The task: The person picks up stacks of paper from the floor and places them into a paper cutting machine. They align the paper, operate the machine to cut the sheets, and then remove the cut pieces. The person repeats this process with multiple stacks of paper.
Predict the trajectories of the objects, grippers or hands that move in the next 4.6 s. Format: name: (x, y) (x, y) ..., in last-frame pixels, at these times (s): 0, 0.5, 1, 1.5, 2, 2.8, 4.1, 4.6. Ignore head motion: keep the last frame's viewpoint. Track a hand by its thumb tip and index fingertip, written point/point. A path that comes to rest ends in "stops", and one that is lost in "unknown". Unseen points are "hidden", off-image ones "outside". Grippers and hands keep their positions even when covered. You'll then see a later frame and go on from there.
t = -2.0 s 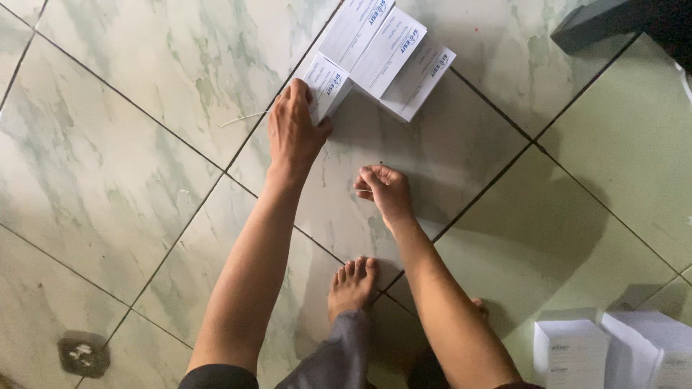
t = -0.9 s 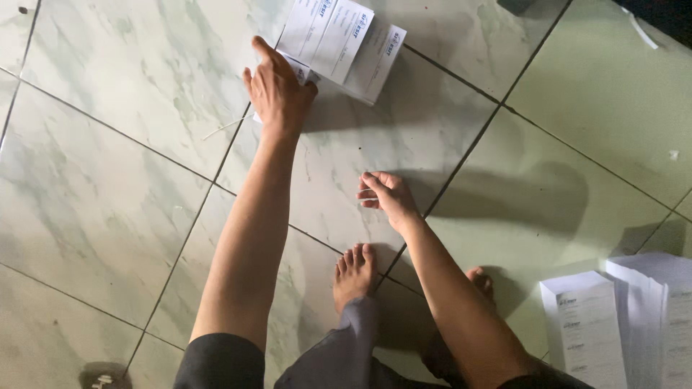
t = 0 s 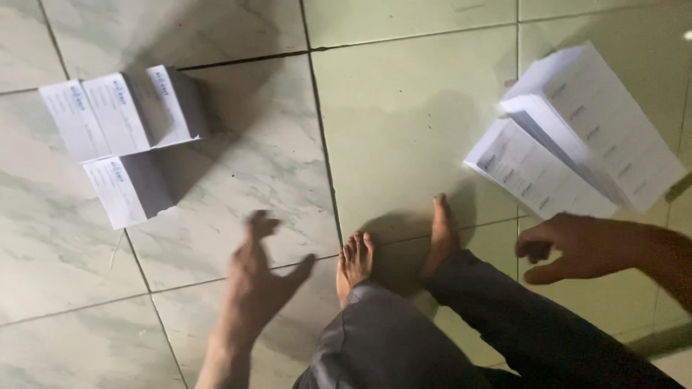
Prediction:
long thick stack of printed paper strips: (535, 175) (535, 175) (526, 190) (537, 193) (519, 187) (532, 193) (410, 194) (410, 188)
left hand: (308, 261)/(268, 227) (472, 191)/(455, 161) (521, 157)/(487, 138) (501, 157)/(488, 135) (502, 158)/(489, 137) (503, 156)/(488, 137) (350, 219)/(349, 192) (363, 206)/(356, 187)
right hand: (527, 291)/(524, 271) (568, 269)/(564, 258) (598, 230)/(592, 230) (619, 241)/(628, 239) (580, 236)/(612, 218) (613, 228)/(603, 220) (489, 234)/(496, 211) (484, 222)/(494, 202)

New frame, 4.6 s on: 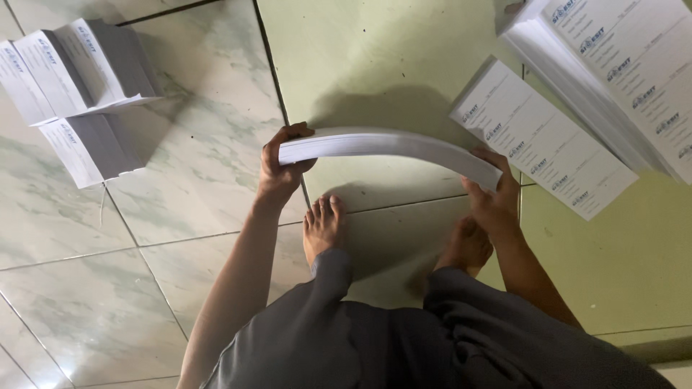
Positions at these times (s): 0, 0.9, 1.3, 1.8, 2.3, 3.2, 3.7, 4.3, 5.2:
long thick stack of printed paper strips: (389, 144) (386, 146) (368, 144) (364, 146) (359, 149) (356, 152) (355, 150) (368, 148) (391, 147)
thin bunch of printed paper strips: hidden hidden hidden hidden hidden hidden (311, 123) (430, 101) (662, 123)
left hand: (321, 164)/(311, 143) (326, 162)/(315, 139) (330, 163)/(320, 140) (327, 160)/(317, 138) (326, 158)/(315, 134) (328, 162)/(301, 115) (328, 163)/(275, 106) (324, 161)/(277, 109) (330, 157)/(316, 142)
right hand: (466, 183)/(479, 158) (416, 199)/(423, 146) (377, 170)/(371, 157) (295, 152)/(294, 144) (297, 147)/(292, 145) (299, 144)/(311, 145) (310, 124)/(303, 119) (332, 117)/(301, 97) (516, 154)/(512, 175)

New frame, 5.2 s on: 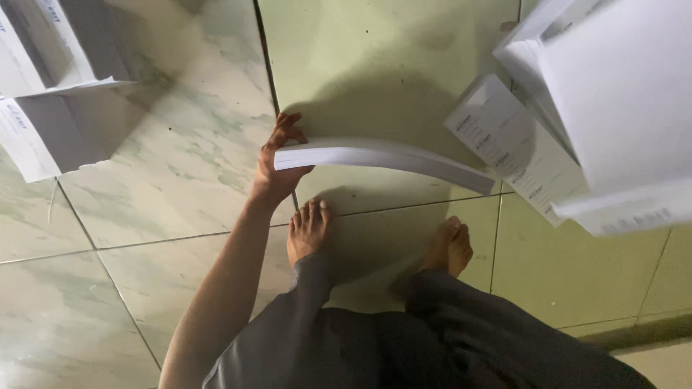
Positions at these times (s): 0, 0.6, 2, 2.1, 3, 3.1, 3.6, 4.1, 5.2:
long thick stack of printed paper strips: (386, 156) (379, 158) (381, 161) (365, 158) (334, 155) (331, 151) (335, 158) (337, 144) (337, 139)
thin bunch of printed paper strips: (622, 146) (531, 168) (537, 157) stops
left hand: (323, 162)/(309, 146) (314, 168)/(301, 152) (316, 168)/(303, 153) (312, 169)/(297, 154) (275, 177)/(256, 164) (271, 176)/(252, 164) (259, 183)/(243, 153) (263, 177)/(249, 160) (270, 173)/(255, 157)
right hand: (507, 170)/(502, 189) (571, 167)/(554, 157) (445, 201)/(450, 138) (448, 183)/(442, 152) (420, 176)/(421, 161) (418, 177)/(423, 158) (421, 183)/(432, 148) (418, 165)/(426, 143) (412, 158)/(419, 139)

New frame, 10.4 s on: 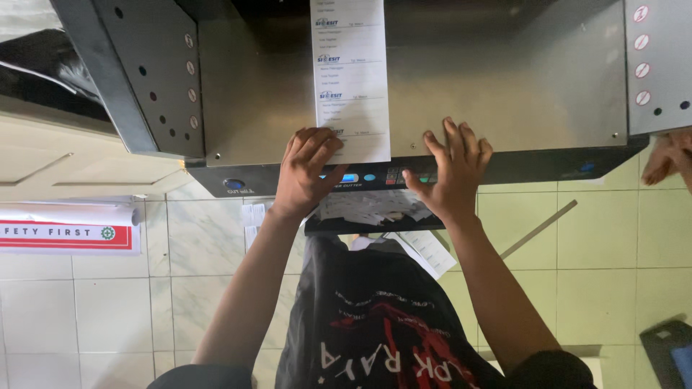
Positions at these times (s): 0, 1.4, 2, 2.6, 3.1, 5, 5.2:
long thick stack of printed paper strips: (350, 70) (351, 65) (348, 57) (349, 55) (342, 37) (352, 78) (352, 75)
left hand: (347, 167)/(342, 151) (349, 168)/(344, 151) (347, 163)/(344, 149) (347, 159)/(342, 148) (330, 133)/(310, 68) outside outside
right hand: (408, 176)/(428, 140) (414, 188)/(429, 140) (372, 179)/(398, 118) (412, 105)/(425, 67) outside outside outside

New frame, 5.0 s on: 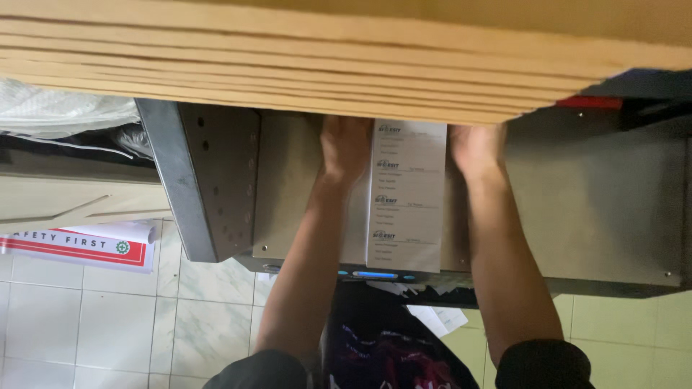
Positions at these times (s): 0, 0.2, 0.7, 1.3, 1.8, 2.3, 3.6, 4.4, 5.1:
left hand: (346, 103)/(372, 78) (341, 99)/(381, 77) (344, 89)/(370, 74) (347, 169)/(346, 127) (415, 288)/(373, 204) (383, 130)/(365, 86) (383, 198)/(369, 154) (390, 174)/(378, 166) (391, 116)/(381, 140)
right hand: (477, 101)/(475, 91) (475, 93)/(462, 85) (462, 92)/(467, 84) (464, 201)/(487, 155) (408, 276)/(444, 229) (455, 150)/(477, 101) (448, 184)/(464, 151) (422, 218)/(441, 189) (425, 217)/(446, 190)

